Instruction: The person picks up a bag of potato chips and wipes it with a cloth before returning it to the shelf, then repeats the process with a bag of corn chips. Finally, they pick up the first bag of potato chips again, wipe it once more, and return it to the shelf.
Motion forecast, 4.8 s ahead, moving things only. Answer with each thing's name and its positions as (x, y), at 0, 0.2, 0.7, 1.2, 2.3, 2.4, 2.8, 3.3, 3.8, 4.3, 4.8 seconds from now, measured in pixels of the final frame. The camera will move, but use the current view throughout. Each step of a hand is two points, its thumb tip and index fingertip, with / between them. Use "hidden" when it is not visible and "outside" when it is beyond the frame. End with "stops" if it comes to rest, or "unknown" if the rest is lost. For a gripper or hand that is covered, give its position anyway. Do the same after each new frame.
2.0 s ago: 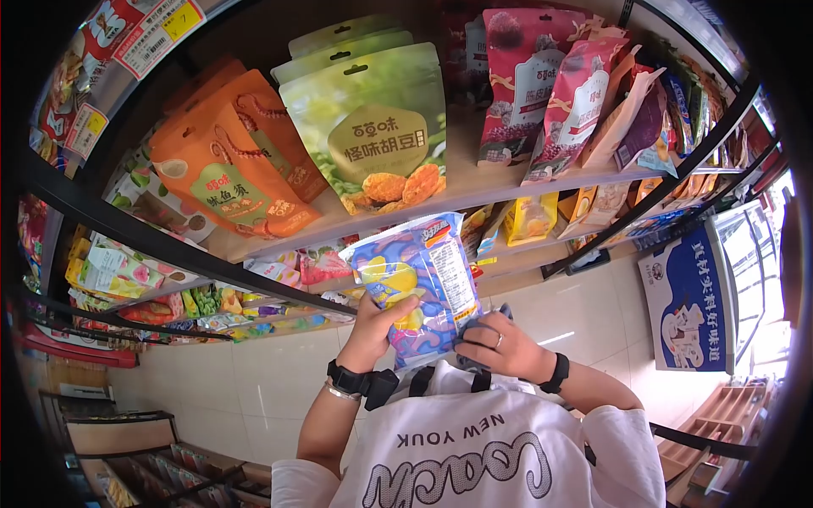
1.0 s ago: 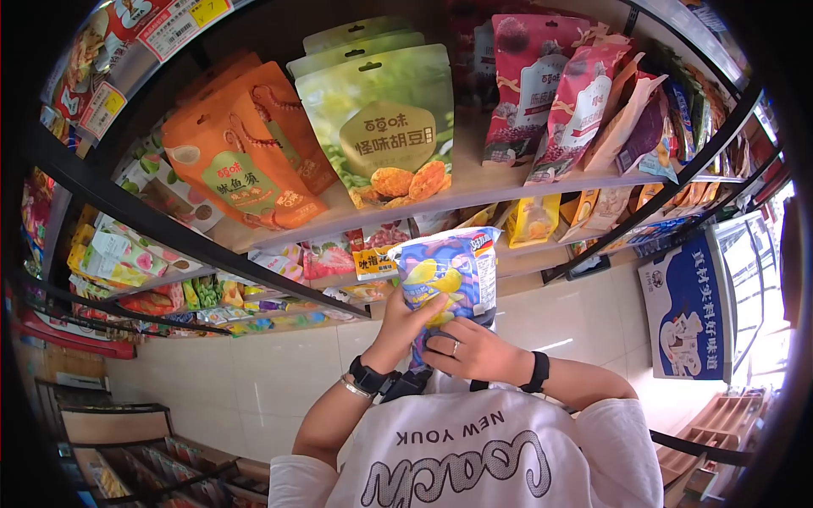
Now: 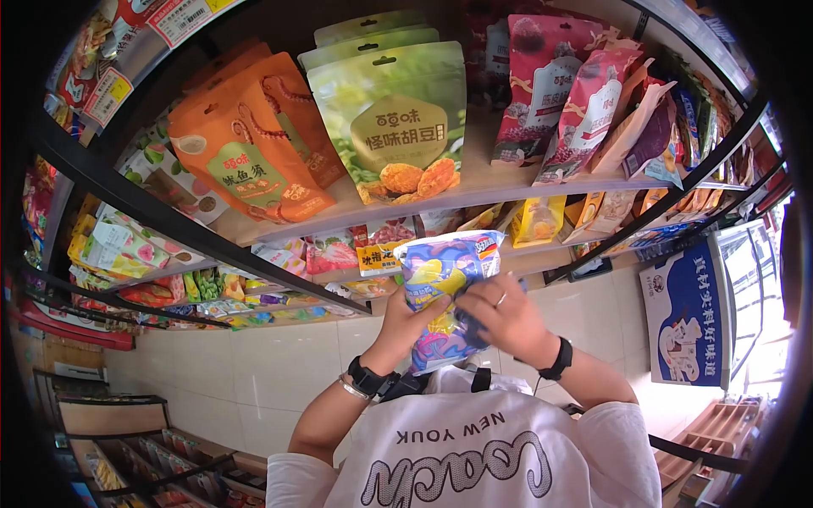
blue and purple chip bag: (446, 290) (448, 287) (462, 290) (451, 297) (455, 274) (456, 276) (449, 276) (452, 299) (447, 294) (457, 282) (463, 280)
dark blue-gray cloth: (473, 317) (477, 325) (456, 307) (470, 314) (463, 320) (461, 324) (485, 307) (501, 299) (495, 312) (504, 308) (506, 300)
left hand: (449, 299)/(441, 278) (449, 300)/(442, 279) (458, 317)/(453, 288) (449, 314)/(447, 286) (433, 280)/(447, 287) (435, 281)/(447, 290) (426, 283)/(440, 289) (417, 285)/(435, 280) (411, 277)/(422, 263) (443, 330)/(435, 282) (459, 324)/(446, 290)
right hand: (474, 324)/(460, 303) (472, 331)/(454, 315) (460, 323)/(441, 299) (472, 322)/(456, 295) (463, 332)/(446, 309) (463, 331)/(445, 315) (482, 312)/(478, 290) (476, 331)/(485, 275) (466, 311)/(469, 278) (478, 304)/(483, 280) (491, 306)/(506, 274)

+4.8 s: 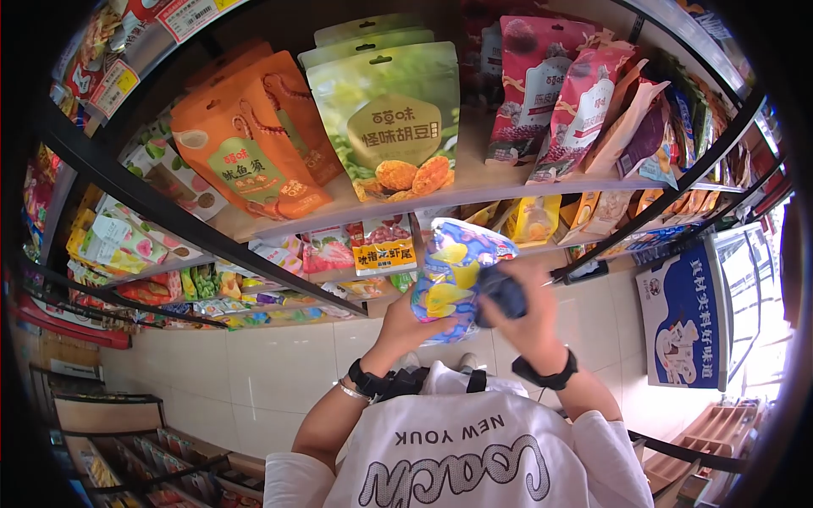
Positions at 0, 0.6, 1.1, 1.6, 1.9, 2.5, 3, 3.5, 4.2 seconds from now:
blue and purple chip bag: (457, 277) (455, 295) (457, 293) (447, 284) (435, 273) (429, 276) (420, 274) (462, 285) (476, 268)
dark blue-gray cloth: (499, 295) (474, 271) (481, 275) (506, 270) (493, 293) (471, 327) (502, 322) hidden hidden
left hand: (453, 321)/(441, 287) (463, 335)/(452, 307) (461, 334)/(454, 304) (447, 330)/(440, 301) (439, 318)/(433, 290) (433, 318)/(428, 295) (423, 320)/(421, 295) (440, 309)/(435, 284) (448, 302)/(439, 272)
right hand: (484, 301)/(499, 268) (481, 282)/(470, 255) (475, 282)/(470, 260) (502, 270)/(504, 246) (486, 301)/(483, 279) (469, 336)/(455, 318) (497, 321)/(493, 303) (478, 311)/(482, 275) (484, 301)/(494, 269)

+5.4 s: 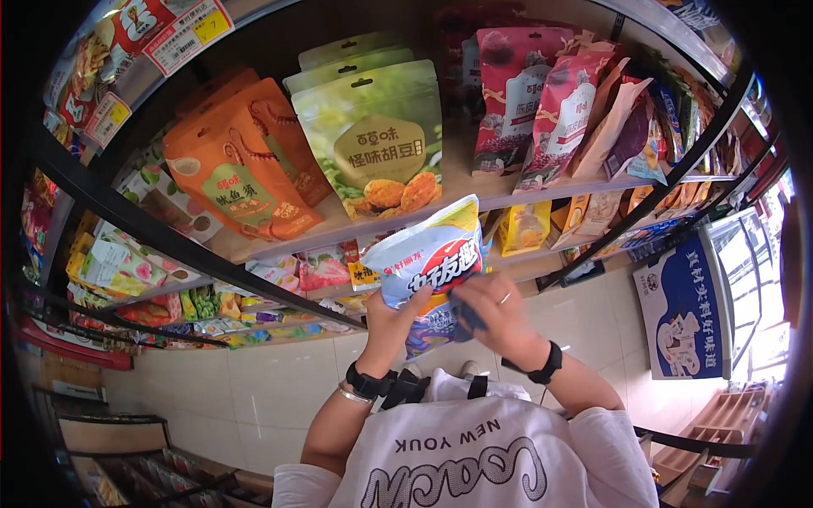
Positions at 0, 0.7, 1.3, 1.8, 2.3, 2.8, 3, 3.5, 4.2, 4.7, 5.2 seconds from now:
blue and purple chip bag: (431, 272) (451, 286) (454, 294) (463, 290) (466, 277) (495, 276) (508, 259) (567, 92) hidden hidden hidden
dark blue-gray cloth: (466, 311) (467, 316) (461, 310) (472, 343) (473, 355) (564, 292) (572, 292) (628, 192) hidden hidden hidden
left hand: (427, 290)/(422, 276) (450, 311)/(447, 294) (453, 318)/(444, 302) (458, 307)/(448, 293) (464, 291)/(451, 279) (489, 291)/(476, 270) (509, 275)/(492, 246) (583, 129)/(497, 49) unknown
right hand: (465, 316)/(456, 288) (470, 327)/(459, 296) (459, 319)/(453, 291) (468, 350)/(462, 330) (471, 380)/(462, 360) (554, 291)/(564, 277) (550, 297)/(561, 256) (594, 175)/(597, 145) unknown

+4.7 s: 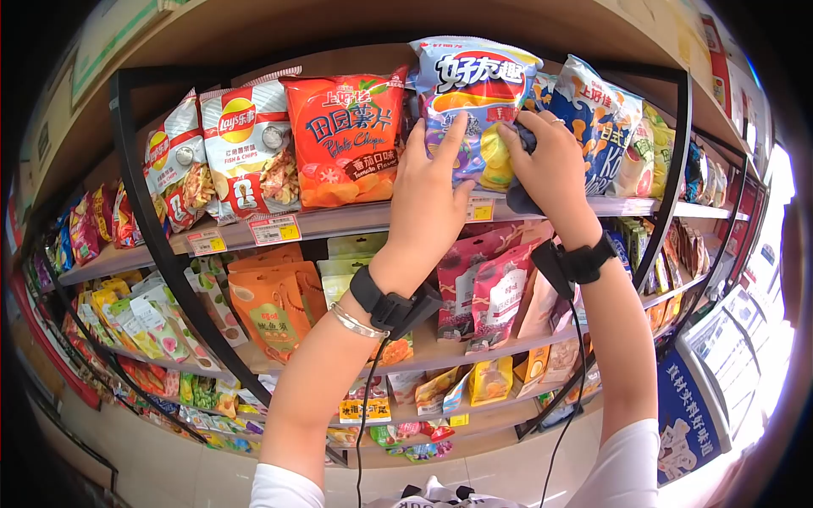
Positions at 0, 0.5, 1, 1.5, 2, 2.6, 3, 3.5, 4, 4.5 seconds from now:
blue and purple chip bag: (473, 110) (459, 120) (449, 134) stops
red tomato chip bag: (346, 137) (346, 137) (351, 135) (347, 137) (342, 125) (340, 254) (382, 395) (410, 406) (420, 424) (443, 419)
dark blue-gray cloth: (522, 165) (505, 134) (499, 138) (462, 151) (414, 185) (427, 303) (436, 416) (417, 422) (429, 411) (415, 428)
left hand: (465, 178)/(459, 115) (450, 163)/(467, 137) (363, 154)/(355, 110) (343, 151)/(283, 111) (332, 160)/(286, 128) (325, 306)/(283, 245) (383, 417)/(376, 392) (417, 431)/(401, 399) (435, 443)/(417, 407) (440, 449)/(424, 411)
right hand: (503, 128)/(516, 120) (494, 123)/(499, 117) (483, 135)/(498, 124) (430, 148)/(451, 128) (369, 162)/(391, 140) (390, 294)/(396, 264) (417, 413)/(421, 396) (415, 429)/(409, 407) (431, 423)/(421, 396) (428, 443)/(408, 429)

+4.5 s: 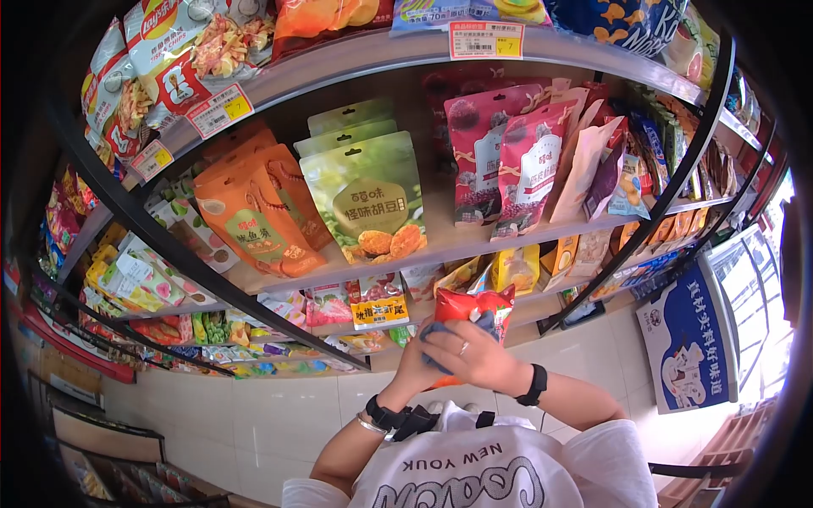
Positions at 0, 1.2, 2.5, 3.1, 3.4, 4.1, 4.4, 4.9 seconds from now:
red tomato chip bag: (467, 324) (448, 319) (449, 292) (448, 297) (444, 305) (450, 312) (450, 309) (467, 317)
dark blue-gray cloth: (436, 343) (490, 305) (476, 356) (478, 350) (490, 327) (484, 331) (486, 333) (468, 350)
left hand: (466, 364)/(445, 315) (456, 349)/(439, 303) (460, 317)/(433, 287) (460, 325)/(430, 293) (458, 330)/(427, 297) (455, 327)/(434, 301) (458, 330)/(431, 299) (472, 347)/(447, 305)
right hand: (452, 360)/(426, 346) (487, 320)/(484, 294) (473, 372)/(457, 358) (481, 351)/(470, 327) (482, 347)/(473, 325) (478, 346)/(469, 322) (483, 345)/(476, 317) (473, 362)/(457, 343)

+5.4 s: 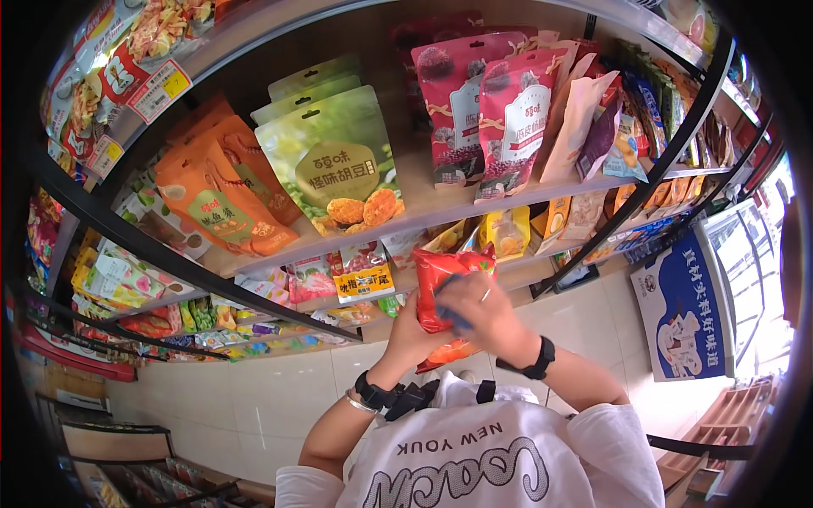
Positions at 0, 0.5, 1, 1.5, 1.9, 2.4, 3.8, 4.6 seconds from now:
red tomato chip bag: (447, 300) (434, 293) (419, 293) (420, 302) (428, 312) (450, 291) (450, 298) (463, 294)
dark blue-gray cloth: (453, 307) (492, 294) (491, 325) (485, 327) (489, 311) (496, 301) (459, 305) (450, 328)
left hand: (460, 331)/(435, 285) (443, 322)/(427, 283) (423, 314)/(411, 287) (421, 323)/(414, 296) (412, 332)/(414, 302) (426, 300)/(413, 277) (457, 332)/(448, 295) (459, 332)/(451, 295)
right hand: (460, 321)/(442, 297) (484, 298)/(482, 271) (489, 331)/(478, 310) (480, 336)/(474, 315) (483, 319)/(476, 295) (484, 306)/(483, 283) (462, 319)/(449, 293) (461, 338)/(442, 318)

